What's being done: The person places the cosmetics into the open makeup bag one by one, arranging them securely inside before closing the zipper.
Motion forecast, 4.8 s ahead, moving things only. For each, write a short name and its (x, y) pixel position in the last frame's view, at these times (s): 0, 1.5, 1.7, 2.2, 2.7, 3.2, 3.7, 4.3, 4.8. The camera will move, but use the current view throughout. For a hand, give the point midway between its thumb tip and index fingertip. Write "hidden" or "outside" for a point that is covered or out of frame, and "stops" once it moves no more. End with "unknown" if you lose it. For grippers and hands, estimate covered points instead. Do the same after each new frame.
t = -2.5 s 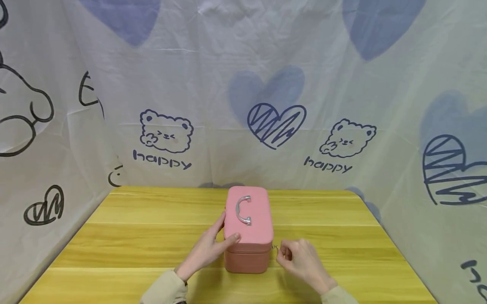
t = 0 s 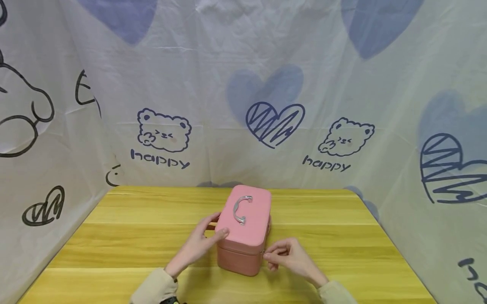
pink makeup case with silver handle: (243, 229) (242, 228) (243, 229) (243, 228) (246, 228) (249, 229) (251, 230) stops
right hand: (261, 251) (243, 255) (239, 255) (236, 254) (245, 249) (253, 246) (259, 245) (269, 244) (287, 242)

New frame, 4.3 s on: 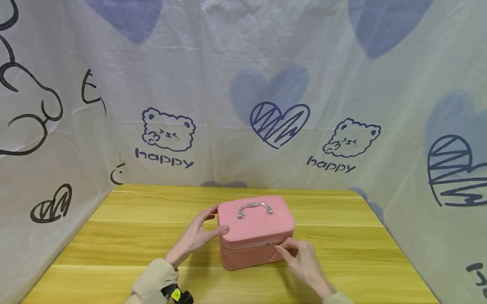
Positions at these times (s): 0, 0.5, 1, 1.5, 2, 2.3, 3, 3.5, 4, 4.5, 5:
pink makeup case with silver handle: (256, 231) (258, 232) (258, 233) (256, 232) (248, 231) (245, 230) (242, 229) (243, 228) (244, 228) stops
right hand: (272, 245) (291, 243) (289, 242) (286, 245) (278, 248) (273, 250) (264, 256) (261, 256) (261, 257) (265, 256) (268, 256)

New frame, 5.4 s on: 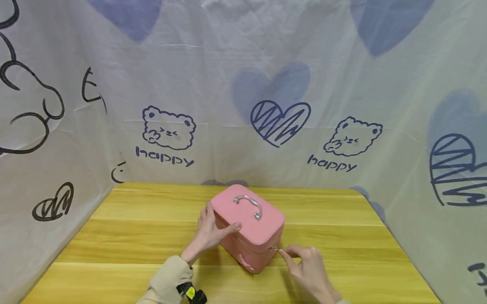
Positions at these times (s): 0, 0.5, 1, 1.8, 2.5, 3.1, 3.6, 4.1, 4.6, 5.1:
left hand: (224, 208) (226, 207) (232, 214) (233, 214) (234, 211) (235, 211) (236, 215) (238, 218) (231, 213) (233, 213)
right hand: (277, 249) (269, 252) (259, 256) (255, 258) (263, 255) (278, 252) (277, 255) (272, 258) (259, 257) (254, 257)

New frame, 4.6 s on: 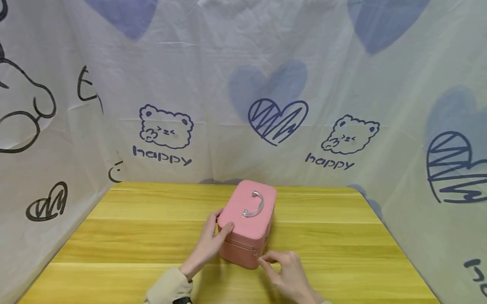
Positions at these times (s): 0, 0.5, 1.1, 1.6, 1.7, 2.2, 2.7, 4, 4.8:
right hand: (257, 256) (251, 256) (255, 254) (260, 252) (261, 252) (268, 247) (270, 244) (270, 219) (263, 217)

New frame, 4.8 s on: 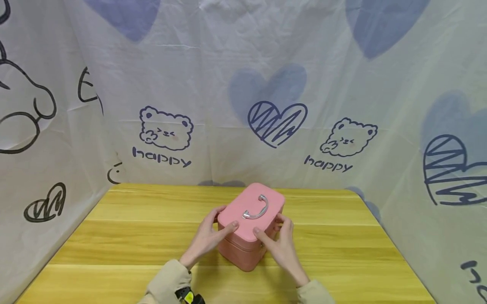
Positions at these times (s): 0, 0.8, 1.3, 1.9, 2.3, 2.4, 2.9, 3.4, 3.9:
left hand: (232, 211) (227, 213) (225, 215) (219, 201) (224, 197) stops
right hand: (262, 218) (266, 215) (268, 213) (270, 213) (270, 212) (271, 212) (275, 233) (274, 230) unknown

